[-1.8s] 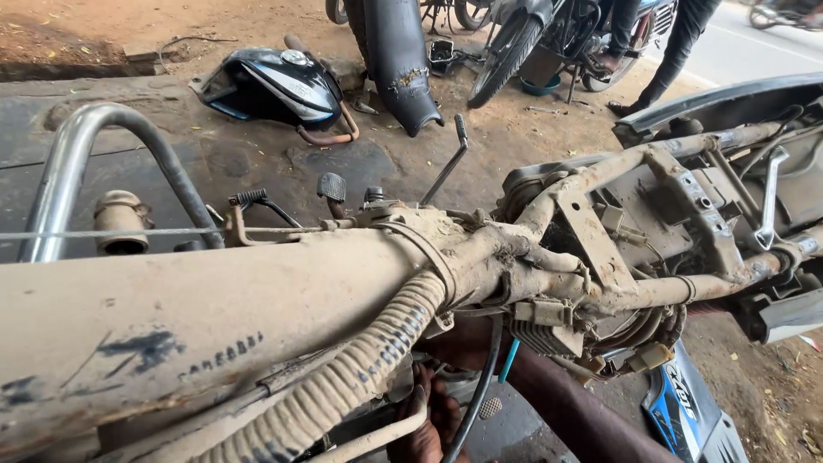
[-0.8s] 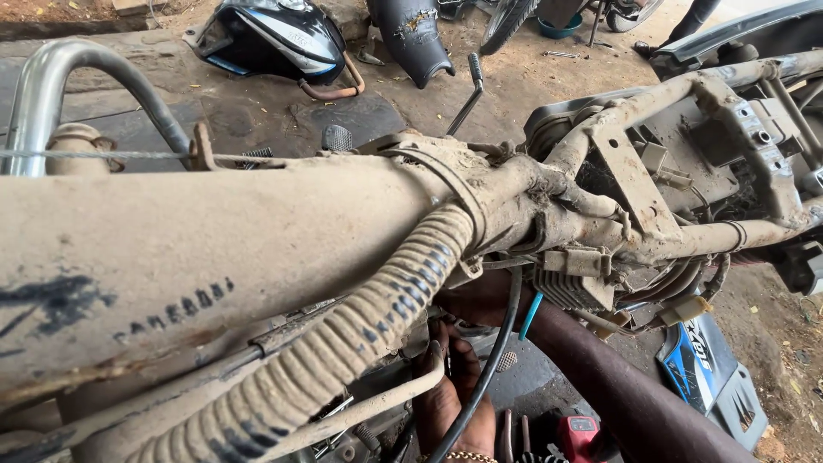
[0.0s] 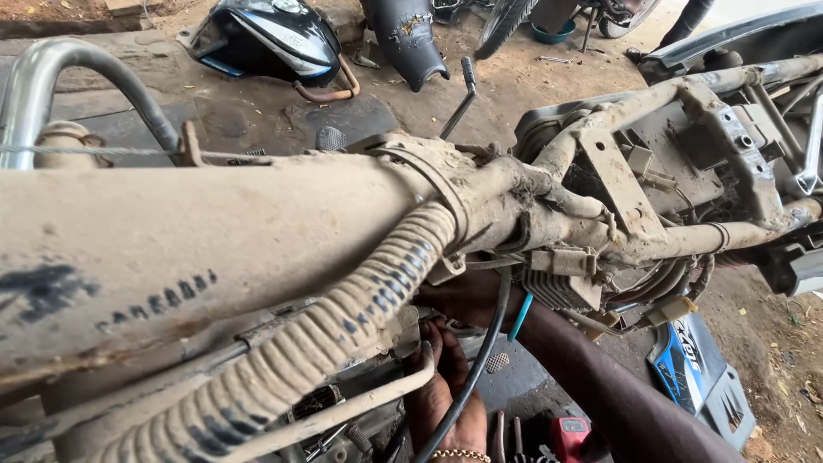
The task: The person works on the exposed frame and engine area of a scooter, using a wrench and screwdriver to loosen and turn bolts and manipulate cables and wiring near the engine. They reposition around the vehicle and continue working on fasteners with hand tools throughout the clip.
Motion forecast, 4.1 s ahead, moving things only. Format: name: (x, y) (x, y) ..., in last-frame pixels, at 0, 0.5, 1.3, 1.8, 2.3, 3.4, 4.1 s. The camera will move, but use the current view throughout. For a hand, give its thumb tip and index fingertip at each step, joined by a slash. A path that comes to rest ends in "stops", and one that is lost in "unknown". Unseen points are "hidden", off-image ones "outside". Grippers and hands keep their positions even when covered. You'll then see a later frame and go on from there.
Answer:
left hand: (427, 331)/(427, 329) (447, 339)/(448, 336) (424, 349)/(430, 353) (421, 347)/(431, 355) (437, 351)/(441, 347) (440, 350)/(440, 348) outside
right hand: (425, 290)/(408, 284) (420, 301)/(414, 287) (416, 299)/(416, 294) (415, 291)/(422, 289) (414, 290)/(427, 296) (413, 292)/(420, 301) (416, 299)/(437, 315)

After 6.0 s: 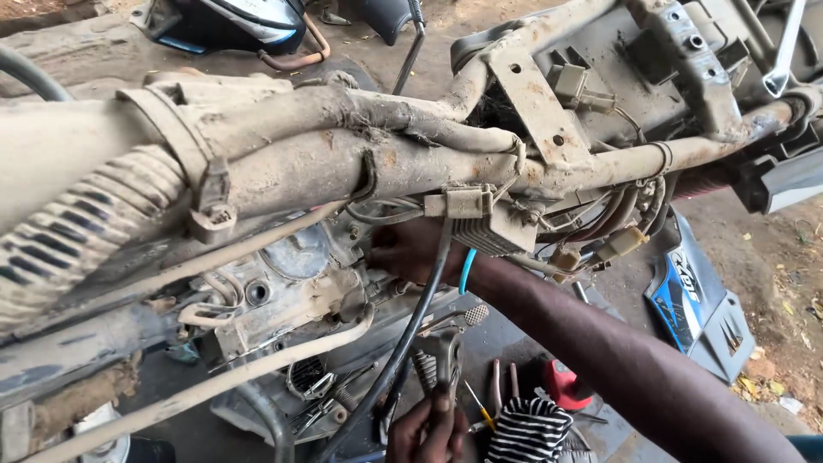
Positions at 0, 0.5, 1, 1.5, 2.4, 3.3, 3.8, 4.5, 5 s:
ratchet wrench with red and grey handle: (441, 396) (453, 396) (441, 403) (431, 394) (450, 394) (449, 384) (431, 370) (446, 381) (443, 376)
left hand: (448, 401)/(464, 421) (456, 380)/(465, 358) (441, 355)/(446, 352) (430, 346)/(440, 349) (434, 341)/(431, 330) (429, 340)/(417, 313) (407, 330)/(415, 317) (421, 322)/(427, 307) (419, 319)/(430, 312)
right hand: (367, 255)/(373, 260) (369, 254)/(385, 260) (370, 265)/(388, 269) (359, 263)/(372, 267) (355, 267)/(365, 267) (356, 265)/(368, 269) (355, 263)/(376, 270) (360, 256)/(377, 262) (360, 261)/(365, 261)

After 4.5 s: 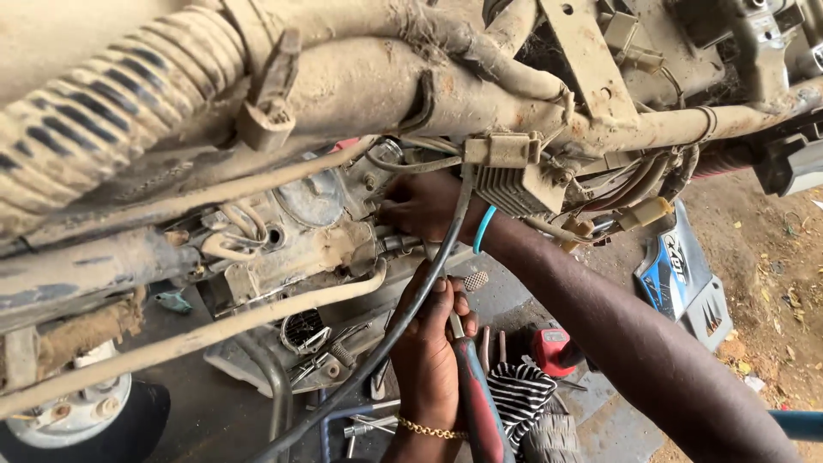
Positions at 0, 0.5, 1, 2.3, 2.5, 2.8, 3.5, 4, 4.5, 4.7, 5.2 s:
ratchet wrench with red and grey handle: (463, 345) (460, 340) (457, 343) (464, 335) (459, 333) (472, 329) (465, 310) (461, 317) (455, 327) (460, 322) (457, 311)
left hand: (441, 284)/(447, 269) (440, 280)/(451, 275) (436, 283)/(445, 279) (418, 266)/(437, 252) (414, 259)/(422, 253) (420, 254)/(419, 256) (418, 245)/(425, 250) (422, 254)/(417, 254) (409, 260)/(419, 254) (410, 259)/(416, 254) (414, 246)/(422, 252)
right hand: (376, 211)/(392, 220) (376, 217)/(379, 218) (369, 212)/(377, 219) (503, 438)/(471, 383) (482, 436)/(462, 353) (484, 400)/(479, 316) (474, 424)/(475, 334) (467, 434)/(476, 353) (498, 398)/(480, 356) (479, 377)/(480, 327) (481, 381)/(477, 335)

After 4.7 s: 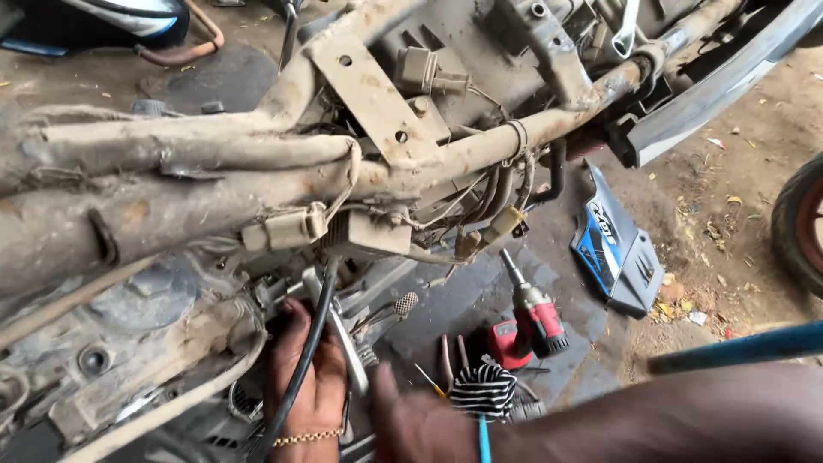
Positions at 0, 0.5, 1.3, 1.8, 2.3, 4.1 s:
ratchet wrench with red and grey handle: (352, 360) (348, 350) (344, 363) (337, 365) (338, 351) (342, 351)
left hand: (290, 308)/(298, 299) (289, 295)/(302, 298) (281, 289)/(329, 287) (262, 288)/(319, 305) (278, 292)/(306, 296) (326, 333)/(321, 331)
right hand: (376, 414)/(374, 360) (381, 417)/(378, 367) outside/(355, 407) outside/(346, 399) (334, 445)/(346, 382) (387, 384)/(379, 351)

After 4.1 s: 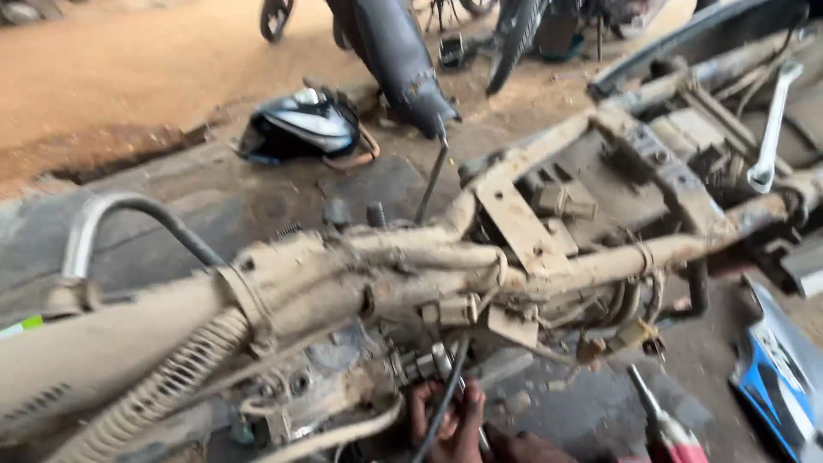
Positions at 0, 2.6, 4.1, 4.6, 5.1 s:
left hand: (457, 380)/(451, 377) (418, 396)/(425, 383) unknown
right hand: (499, 445)/(492, 411) (429, 363)/(411, 336) unknown

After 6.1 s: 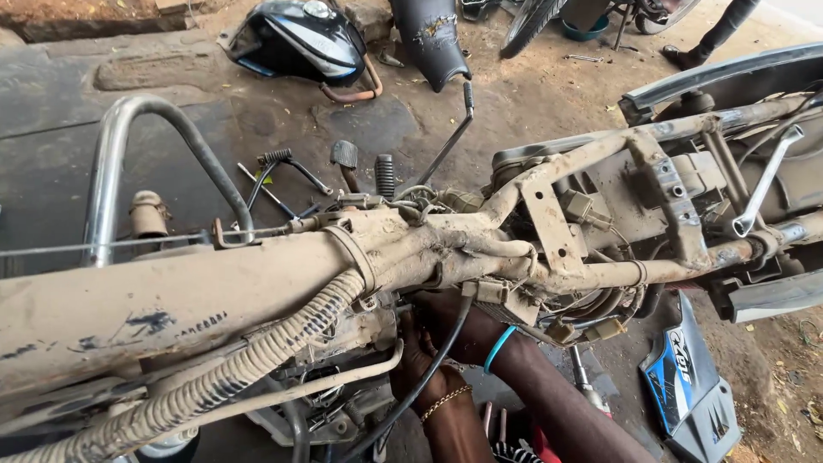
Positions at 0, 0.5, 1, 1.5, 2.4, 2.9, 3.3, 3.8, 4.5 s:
left hand: (404, 317)/(408, 321) (411, 322)/(409, 319) (413, 328)/(407, 320) (407, 335)/(405, 326) (370, 376)/(359, 362) (352, 395)/(293, 369) (374, 390)/(294, 365) (339, 388)/(303, 364) outside/(307, 458)
right hand: (423, 337)/(413, 304) (421, 323)/(415, 307) (418, 335)/(417, 321) (426, 336)/(420, 319) (410, 340)/(413, 319) (379, 408)/(388, 394) (399, 413)/(403, 406) (422, 431)/(432, 418) outside

